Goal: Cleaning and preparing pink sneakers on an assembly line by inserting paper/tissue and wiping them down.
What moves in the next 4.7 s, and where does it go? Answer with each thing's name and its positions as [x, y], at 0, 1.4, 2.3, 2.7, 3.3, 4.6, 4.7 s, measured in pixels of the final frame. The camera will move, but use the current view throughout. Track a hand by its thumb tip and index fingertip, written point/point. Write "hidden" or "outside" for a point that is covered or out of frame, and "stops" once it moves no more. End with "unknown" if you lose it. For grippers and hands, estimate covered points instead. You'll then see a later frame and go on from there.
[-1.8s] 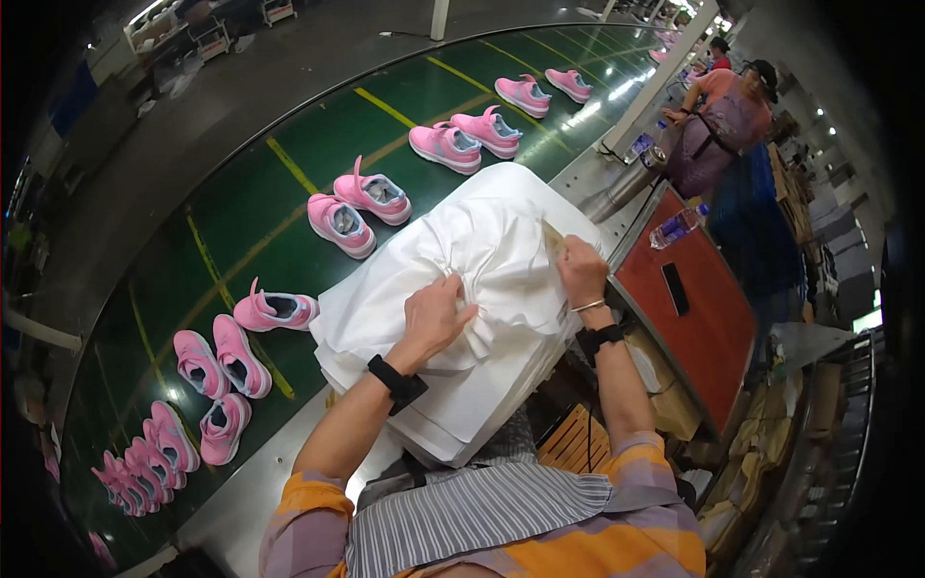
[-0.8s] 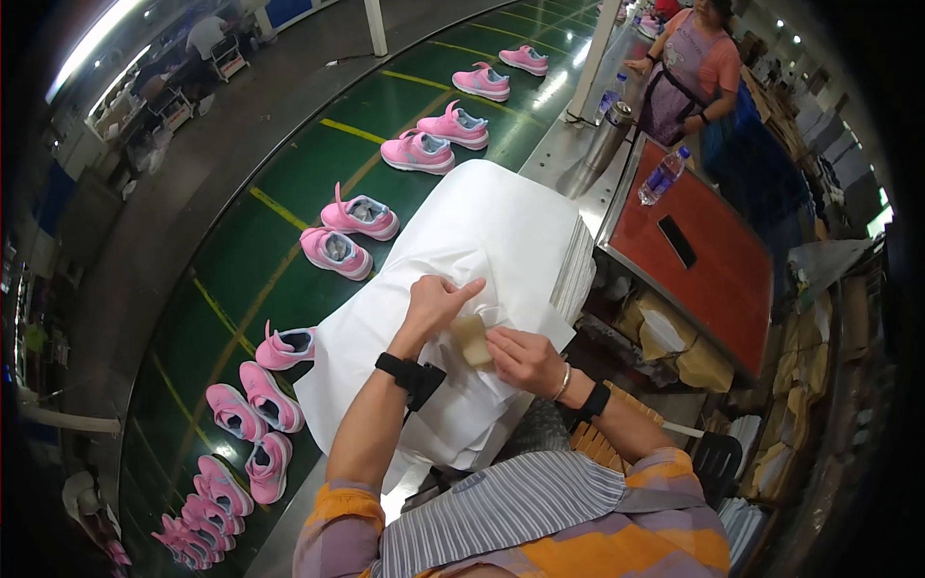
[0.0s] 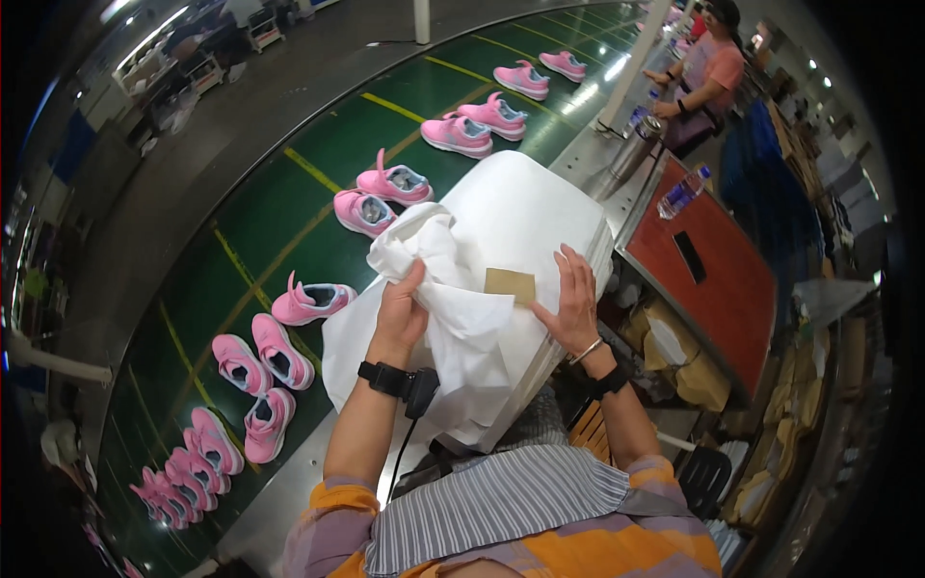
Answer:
tan rubber block: [509, 286] [509, 286] [509, 286] [509, 286] hidden [481, 322] [485, 321]
white tissue paper sheet: [434, 296] [283, 368] [306, 300] [306, 297] hidden [292, 303] [292, 303]
pink sneaker: [311, 301] [311, 301] [300, 310] [298, 310] [284, 309] [282, 297] [282, 297]
left hand: [416, 262]/[427, 246] [245, 376]/[252, 363] [295, 299]/[293, 298] [291, 299]/[287, 298] [286, 294]/[280, 291] [394, 367]/[387, 352] [398, 373]/[391, 357]
right hand: [529, 304]/[538, 266] [300, 387]/[296, 357] [324, 305]/[317, 291] [311, 297]/[315, 290] [310, 314]/[296, 308] [464, 322]/[474, 280] [467, 328]/[476, 285]

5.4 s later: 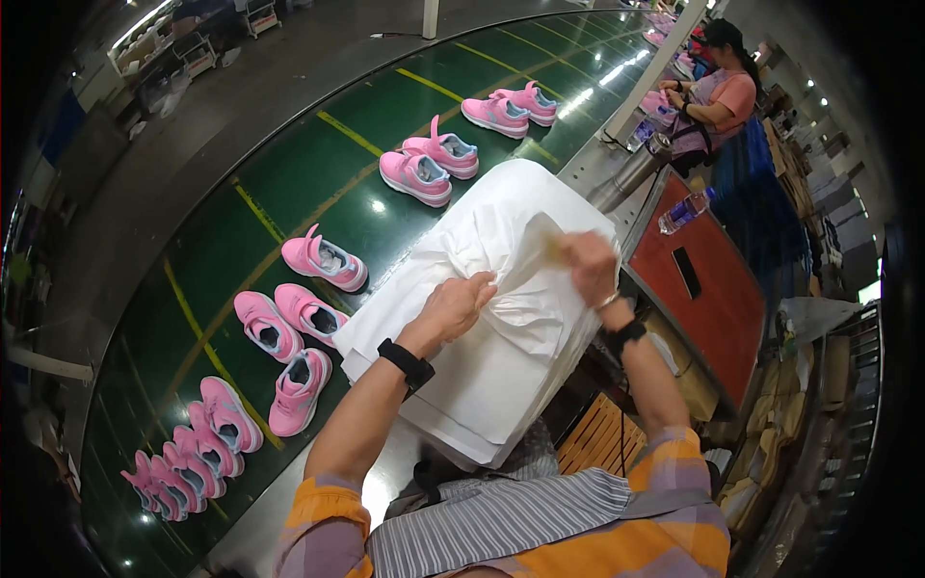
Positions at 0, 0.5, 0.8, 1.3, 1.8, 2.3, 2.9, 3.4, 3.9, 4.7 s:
tan rubber block: [554, 249] [556, 283] [536, 291] [497, 308] stops
white tissue paper sheet: [491, 282] [454, 310] [411, 347] [303, 321] [337, 293] [370, 237] [307, 256] [323, 294] [322, 276] [325, 268]
pink sneaker: [311, 314] [311, 314] [311, 314] [311, 314] [311, 314] [309, 294] [307, 293] [306, 278] [303, 282] [303, 274]
left hand: [493, 290]/[489, 275] [434, 288]/[443, 282] [406, 337]/[417, 318] [294, 349]/[285, 328] [303, 335]/[289, 308] [304, 291]/[293, 272] [307, 301]/[295, 286] [302, 283]/[294, 270] [310, 271]/[302, 258] [296, 255]/[294, 259]
right hand: [556, 264]/[547, 253] [550, 289]/[557, 261] [443, 340]/[443, 312] [330, 356]/[341, 303] [369, 341]/[352, 295] [397, 276]/[393, 231] [332, 275]/[322, 247] [339, 304]/[331, 286] [335, 282]/[331, 268] [331, 273]/[331, 262]

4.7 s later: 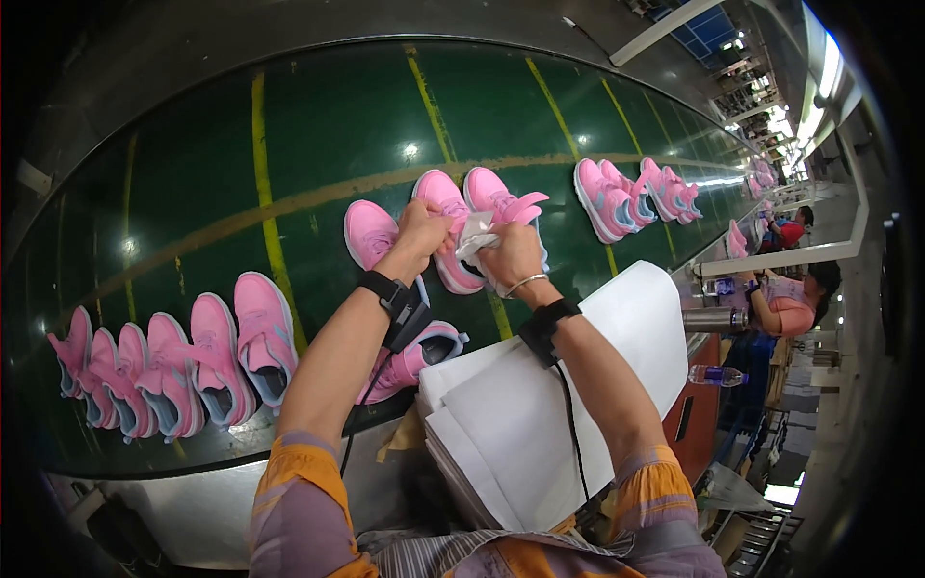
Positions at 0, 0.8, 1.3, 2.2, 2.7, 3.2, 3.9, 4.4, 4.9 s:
tan rubber block: [647, 395] [647, 395] [647, 395] [647, 395] [647, 395] [619, 410] [577, 429] [607, 409] [589, 431]
white tissue paper sheet: [476, 238] [462, 246] [457, 247] [447, 250] hidden hidden [457, 246] stops
white tissue paper sheet: hidden hidden hidden hidden hidden hidden [518, 463] [549, 433] [543, 434]
pink sneaker: [448, 228] [433, 229] [426, 227] [434, 230] [442, 226] stops
pink sneaker: [376, 243] [376, 243] [376, 243] [376, 243] [376, 243] [379, 225] [284, 295] stops
pink sneaker: [409, 363] [409, 363] [409, 363] [409, 363] [409, 363] [349, 294] [246, 334] stops
pink sneaker: [266, 337] [266, 337] [266, 337] [266, 337] [266, 337] [272, 331] [204, 338] stops
pink sneaker: [220, 357] [220, 357] [220, 357] [220, 357] [220, 357] [221, 334] [166, 350] stops
left hand: [460, 205]/[448, 204] [445, 231]/[441, 211] [440, 210]/[425, 219] [452, 218]/[448, 205] [375, 276]/[380, 262] [264, 356]/[231, 332] [475, 461]/[489, 433] [529, 450]/[555, 411] [547, 423]/[521, 390]
right hand: [483, 249]/[485, 236] [472, 254]/[473, 242] [449, 246]/[447, 231] [463, 319]/[446, 272] [457, 299]/[439, 276] [391, 284]/[372, 247] [559, 447]/[594, 418] [607, 424]/[607, 423] [541, 456]/[545, 458]

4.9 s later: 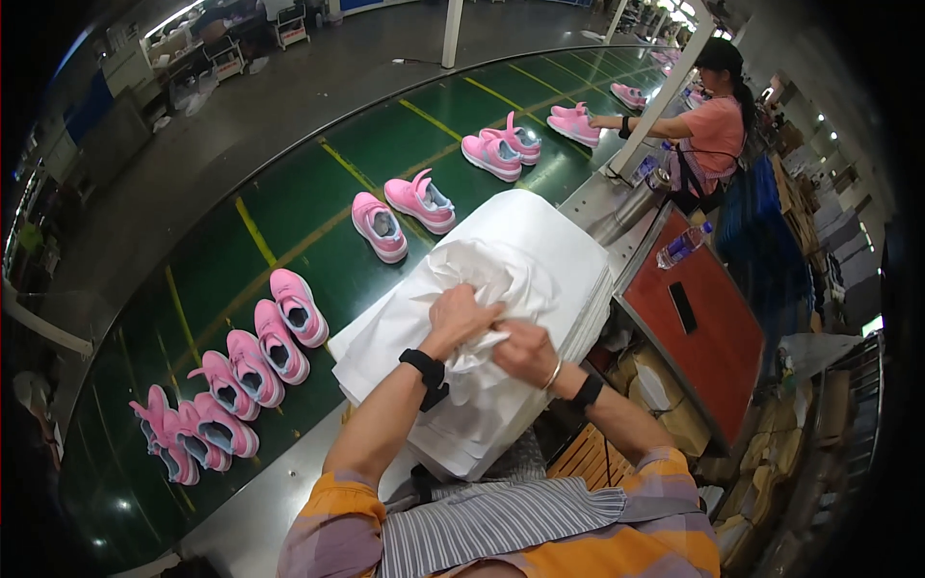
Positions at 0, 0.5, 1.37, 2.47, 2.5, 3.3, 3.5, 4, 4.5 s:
tan rubber block: [534, 296] [522, 319] stops
white tissue paper sheet: [484, 303] [391, 318] [219, 377] [305, 299] [302, 302] [308, 307] [299, 309] [304, 296] hidden
left hand: [497, 304]/[473, 296] [396, 324]/[409, 304] [260, 374]/[244, 359] [307, 284]/[309, 283] [312, 285]/[314, 286] [299, 298]/[295, 289] [295, 287]/[292, 286] [292, 287]/[288, 287] [295, 279]/[290, 281]
right hand: [511, 334]/[513, 333] [466, 342]/[466, 283] [270, 424]/[252, 356] [332, 304]/[333, 285] [330, 308]/[330, 289] [333, 309]/[334, 297] [317, 307]/[319, 297] [315, 296]/[322, 284] [316, 313]/[302, 300]

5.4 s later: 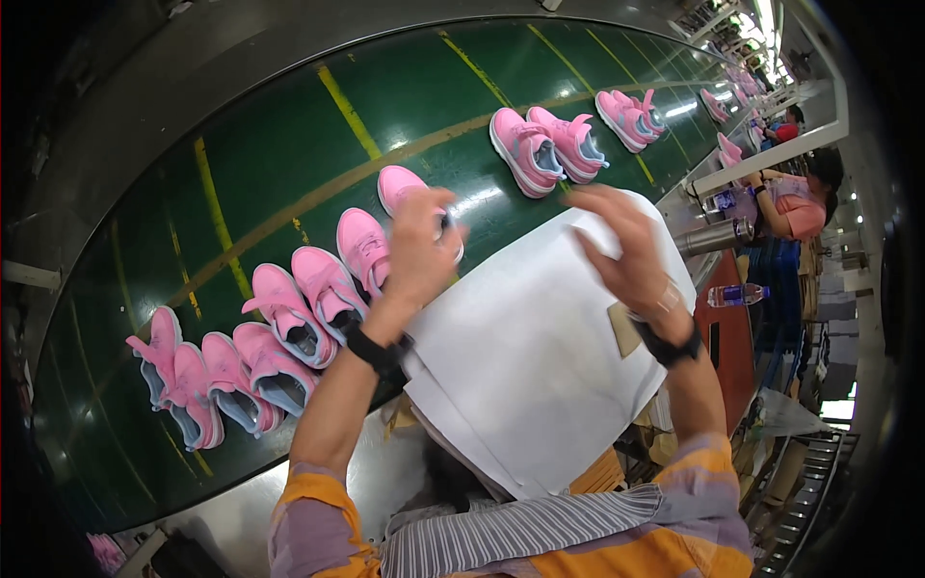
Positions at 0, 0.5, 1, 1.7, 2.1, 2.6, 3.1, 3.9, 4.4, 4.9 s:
tan rubber block: [624, 328] [615, 322] [634, 321] [656, 319] [668, 372] [668, 372] [646, 330] [597, 373] [563, 399] [563, 399]
white tissue paper sheet: [535, 332] [535, 332] [560, 304] [501, 329] [519, 360] [499, 324] [544, 277] [526, 322] [501, 312] [530, 299]
left hand: [469, 238]/[464, 214] [553, 369]/[580, 322] [558, 345]/[571, 330] [534, 311]/[533, 298] [537, 398]/[549, 366] [479, 397]/[456, 339] [528, 361]/[503, 321] [558, 354]/[524, 316] [492, 350]/[478, 322] [426, 405]/[404, 366]
right hand: [567, 246]/[568, 213] [601, 338]/[626, 307] [644, 342]/[643, 334] [644, 325]/[666, 305] [554, 418]/[568, 399] [543, 405]/[515, 373] [627, 330]/[646, 322] [561, 376]/[579, 344] [598, 366]/[618, 351] [490, 385]/[490, 361]

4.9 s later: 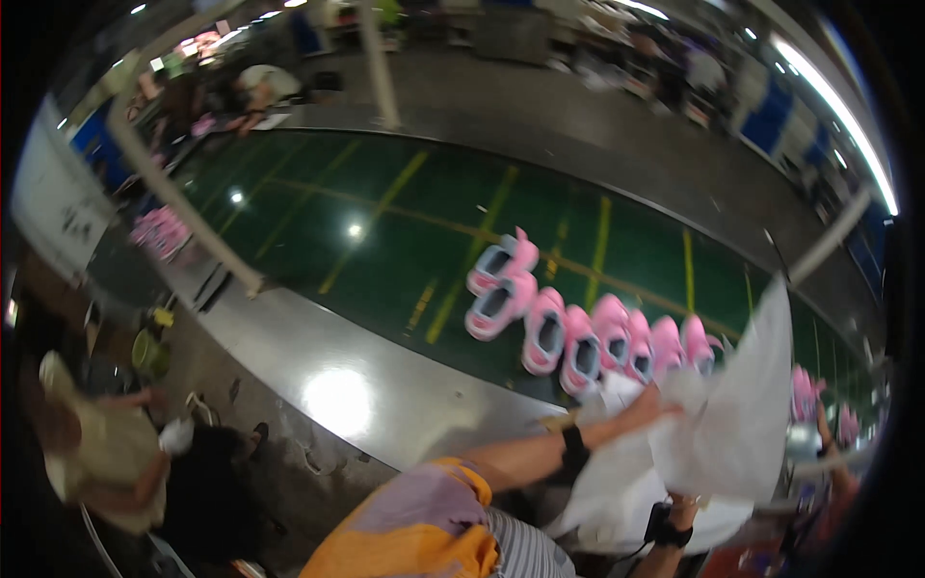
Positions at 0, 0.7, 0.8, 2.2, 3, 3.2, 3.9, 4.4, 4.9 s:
white tissue paper sheet: [723, 419] [655, 320] [659, 318] [680, 478] [663, 371] [599, 319] [600, 317] [595, 311] [590, 305]
pink sneaker: hidden hidden hidden [668, 353] [567, 308] [567, 313] [573, 311] [572, 305] [577, 302]
left hand: [677, 411]/[684, 386] [621, 322]/[616, 300] [623, 320]/[616, 301] [654, 382]/[668, 375] [572, 299]/[565, 295] [565, 308]/[552, 315] [583, 313]/[585, 301] [587, 296]/[583, 295] [586, 294]/[586, 288]
right hand: [670, 452]/[690, 432] [645, 349]/[656, 327] [644, 349]/[652, 329] [655, 501]/[687, 498] [653, 408]/[681, 379] [604, 354]/[615, 325] [602, 346]/[605, 326] [579, 322]/[583, 318] [578, 329]/[580, 314]

